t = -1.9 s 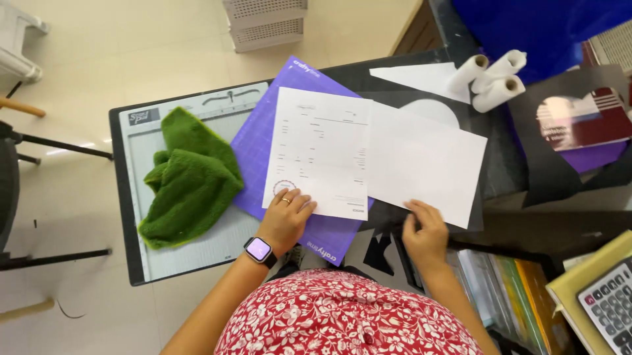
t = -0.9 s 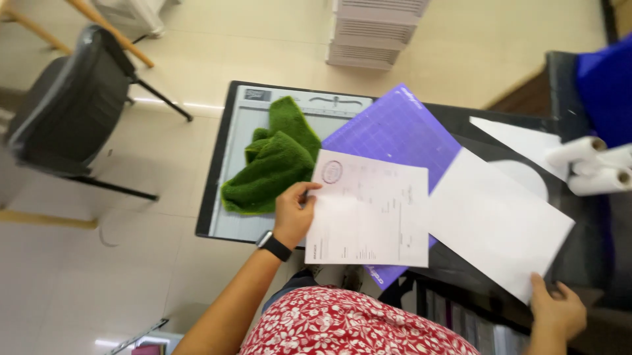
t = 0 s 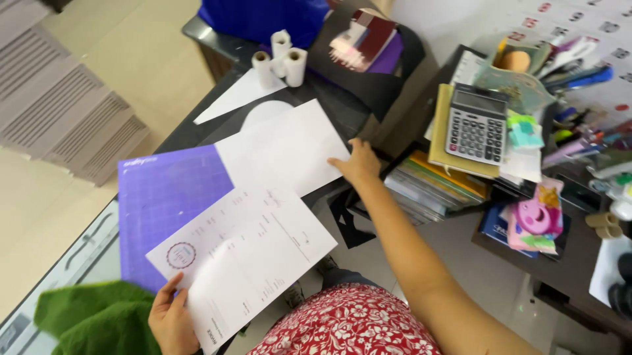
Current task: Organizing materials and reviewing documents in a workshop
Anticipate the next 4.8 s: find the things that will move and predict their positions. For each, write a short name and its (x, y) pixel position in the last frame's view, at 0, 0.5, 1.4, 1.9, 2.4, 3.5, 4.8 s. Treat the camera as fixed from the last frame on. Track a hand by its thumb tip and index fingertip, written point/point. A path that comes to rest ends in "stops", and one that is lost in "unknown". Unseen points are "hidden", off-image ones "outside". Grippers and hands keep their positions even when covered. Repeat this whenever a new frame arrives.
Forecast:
printed invoice sheet with round logo: (240, 261) (255, 238) (212, 252) (135, 205) (279, 194) (488, 335) outside
blank white paper sheet: (281, 150) (294, 142) (300, 149) stops
black card with heart cutout: (360, 59) (360, 59) (372, 45) (287, 176) (292, 215) stops
left hand: (186, 291)/(180, 275) (201, 261)/(198, 249) (187, 292)/(166, 286) (98, 288)/(87, 265) (226, 277)/(228, 265) (490, 276)/(501, 271) (548, 341)/(542, 330)
right hand: (329, 160)/(350, 142) (347, 156)/(346, 159) (418, 70)/(421, 43) (294, 231)/(268, 198) (318, 272)/(316, 224) outside outside

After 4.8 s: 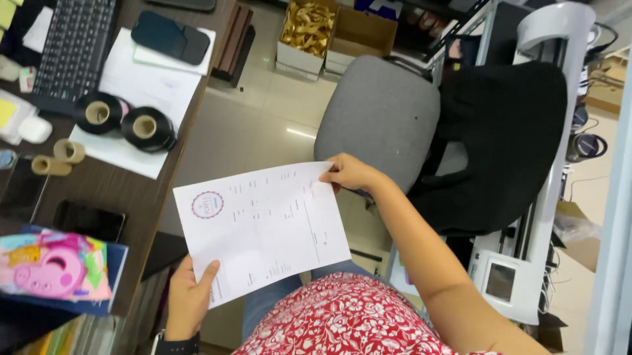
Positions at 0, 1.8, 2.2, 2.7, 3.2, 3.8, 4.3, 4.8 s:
printed invoice sheet with round logo: (263, 229) outside hidden hidden hidden hidden hidden hidden
left hand: (216, 263)/(212, 251) (314, 60)/(314, 60) (285, 84)/(276, 84) (202, 233)/(203, 233) outside outside outside outside
right hand: (321, 179)/(319, 180) outside (306, 95)/(308, 98) (243, 216)/(246, 219) outside outside outside outside

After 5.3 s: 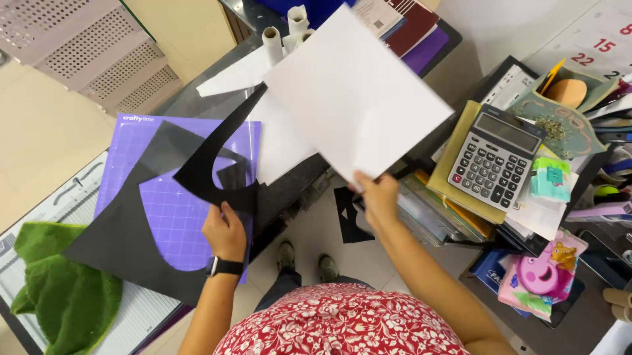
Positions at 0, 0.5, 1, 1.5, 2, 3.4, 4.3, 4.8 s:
blank white paper sheet: (355, 94) (270, 131) (271, 126) (307, 137) (373, 132) (188, 145) (216, 170) (230, 156)
stack of white paper sheets: (267, 113) (267, 113) (267, 113) (285, 119) (353, 162) (195, 135) (221, 165) (238, 153)
black heart-cutout card with clear film: (225, 158) (202, 151) (206, 152) (210, 153) (216, 148) (298, 139) stops
left hand: (222, 205)/(227, 209) (224, 220)/(226, 226) (232, 218)/(235, 226) (233, 219)/(233, 237) (254, 223)/(254, 242) (185, 201)/(169, 181) (230, 184)/(215, 169) (255, 179)/(248, 167)
right hand: (356, 173)/(365, 167) (311, 151)/(339, 136) (311, 141)/(342, 118) (359, 120)/(378, 74) (429, 107)/(432, 42) (270, 166)/(275, 166) (292, 170)/(296, 162) (306, 185)/(311, 178)

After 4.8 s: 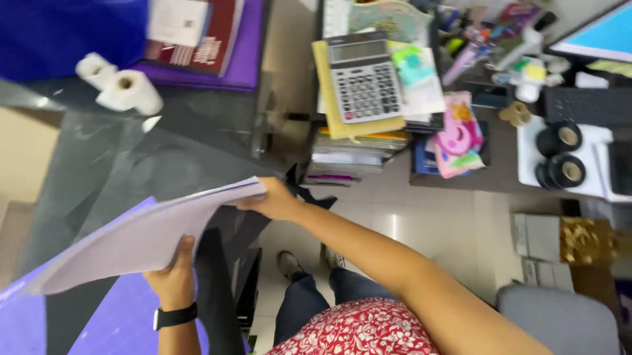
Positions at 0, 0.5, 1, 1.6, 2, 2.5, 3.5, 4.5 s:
blank white paper sheet: (143, 237) (359, 184) (587, 173) outside outside outside hidden hidden
stack of white paper sheets: (148, 229) (357, 179) (597, 171) outside outside outside hidden hidden
purple spiral-bound folder: (222, 59) (222, 59) (222, 59) (222, 59) (222, 59) (222, 59) (222, 59) (216, 42)
left hand: (187, 236)/(172, 231) (346, 195)/(332, 164) (592, 176)/(580, 156) (622, 216)/(616, 213) (599, 257)/(593, 253) (574, 276)/(571, 268) (469, 287)/(455, 280) (287, 254)/(284, 246)
right hand: (239, 204)/(239, 194) (433, 212)/(426, 209) (572, 244)/(563, 236) outside outside outside (473, 265)/(463, 267) (238, 66)/(251, 60)

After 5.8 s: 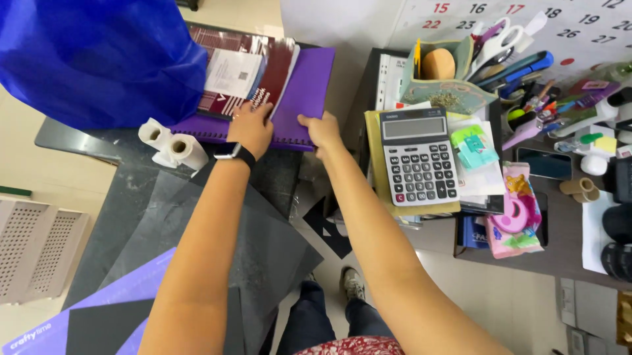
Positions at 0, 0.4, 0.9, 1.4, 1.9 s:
purple spiral-bound folder: (281, 104) (358, 124) (409, 265) (377, 269) (341, 217)
maroon columnar notebook: (247, 74) (244, 83) (266, 117) stops
left hand: (268, 120)/(271, 106) (268, 131)/(261, 112) (353, 261)/(375, 254) (346, 283)/(348, 277) (294, 228)/(285, 221)
right hand: (295, 117)/(303, 110) (393, 152)/(398, 130) (460, 321)/(457, 285) (418, 340)/(415, 305) (360, 281)/(362, 270)

